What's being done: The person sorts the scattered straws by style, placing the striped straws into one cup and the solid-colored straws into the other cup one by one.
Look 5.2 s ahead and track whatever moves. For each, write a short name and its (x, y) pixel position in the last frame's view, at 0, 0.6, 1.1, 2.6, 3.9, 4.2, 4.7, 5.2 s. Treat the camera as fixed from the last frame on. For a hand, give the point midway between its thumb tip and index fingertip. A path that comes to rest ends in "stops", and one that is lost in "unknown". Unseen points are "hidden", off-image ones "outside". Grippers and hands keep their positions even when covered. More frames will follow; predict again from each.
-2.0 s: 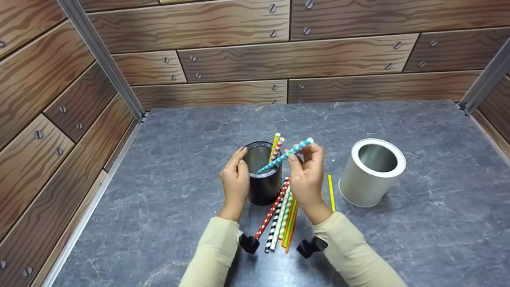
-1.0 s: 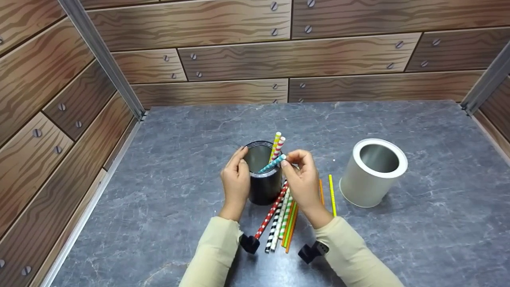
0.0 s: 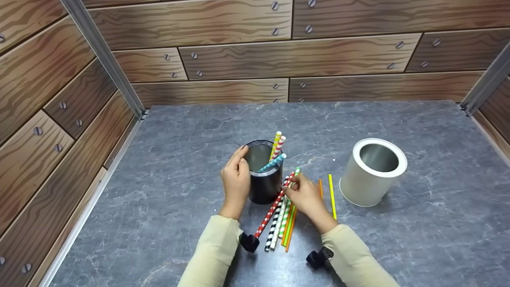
red polka-dot straw: (274, 206) (276, 206) (287, 211) (294, 201) (311, 170) (316, 160) (305, 158) (289, 164)
right hand: (294, 187) (292, 190) (290, 186) (297, 176) (322, 158) (333, 152) (322, 158) (303, 163)

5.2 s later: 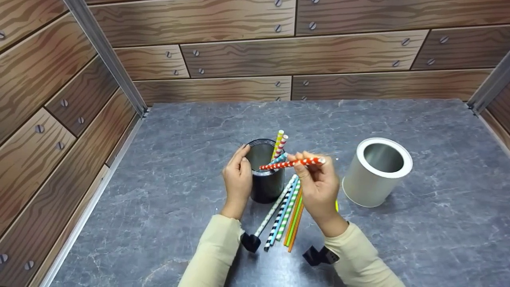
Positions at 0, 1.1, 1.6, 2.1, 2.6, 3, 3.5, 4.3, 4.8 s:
red polka-dot straw: (292, 163) (280, 162) (277, 161) (274, 163) stops
right hand: (305, 163) (290, 164) (286, 161) (285, 161) (285, 166) (294, 171) (303, 178) (303, 185) (300, 183)

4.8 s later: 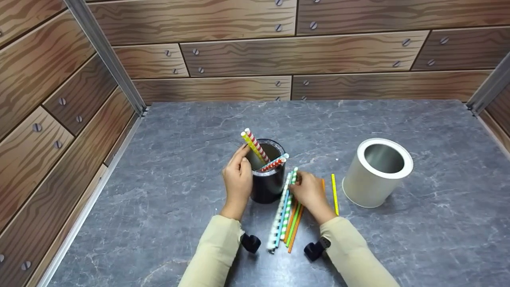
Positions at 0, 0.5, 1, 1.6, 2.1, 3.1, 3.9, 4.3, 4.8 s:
green and white striped straw: (289, 204) (290, 204) (293, 204) (298, 204) (299, 202) (304, 201) (304, 197) (303, 189) (304, 179)
right hand: (300, 183) (301, 185) (300, 189) (301, 182) (302, 183) (307, 181) (308, 177) (310, 170) (314, 162)

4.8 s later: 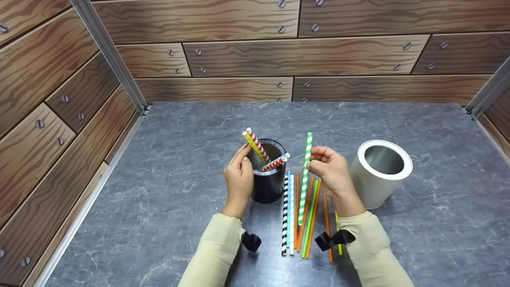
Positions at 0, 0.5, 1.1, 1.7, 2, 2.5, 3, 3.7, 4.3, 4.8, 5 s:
green and white striped straw: (305, 179) (313, 168) (314, 163) (326, 151) (331, 146) (321, 140) (310, 144) (296, 155) (282, 160) (280, 162) (278, 163)
right hand: (315, 162) (318, 157) (322, 154) (336, 146) (343, 141) (336, 136) (325, 143) (309, 156) (295, 161) (294, 165) (290, 167)

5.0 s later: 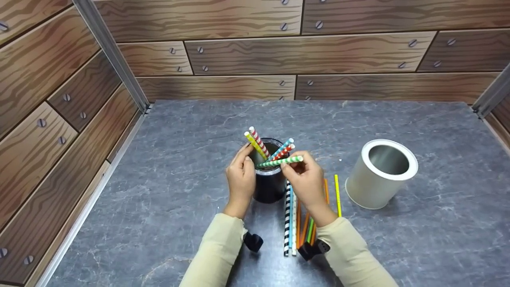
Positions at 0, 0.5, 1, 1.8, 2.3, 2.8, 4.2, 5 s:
right hand: (292, 167) (289, 170) (297, 173) (299, 188) (297, 191) (298, 191) (296, 188) (295, 185)

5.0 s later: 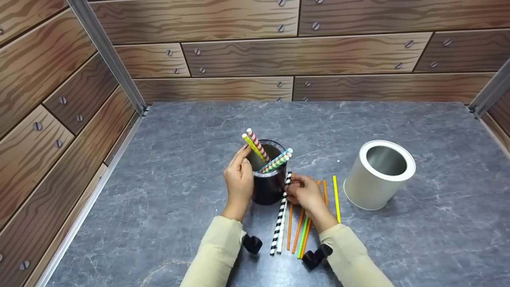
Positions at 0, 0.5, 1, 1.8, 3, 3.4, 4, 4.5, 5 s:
black and white striped straw: (281, 213) (282, 211) (283, 207) (289, 193) (323, 158) (322, 156) (292, 164) (281, 167) (279, 167)
right hand: (294, 186) (296, 183) (297, 180) (307, 165) (358, 147) (352, 156) (315, 164) (303, 170) (300, 172)

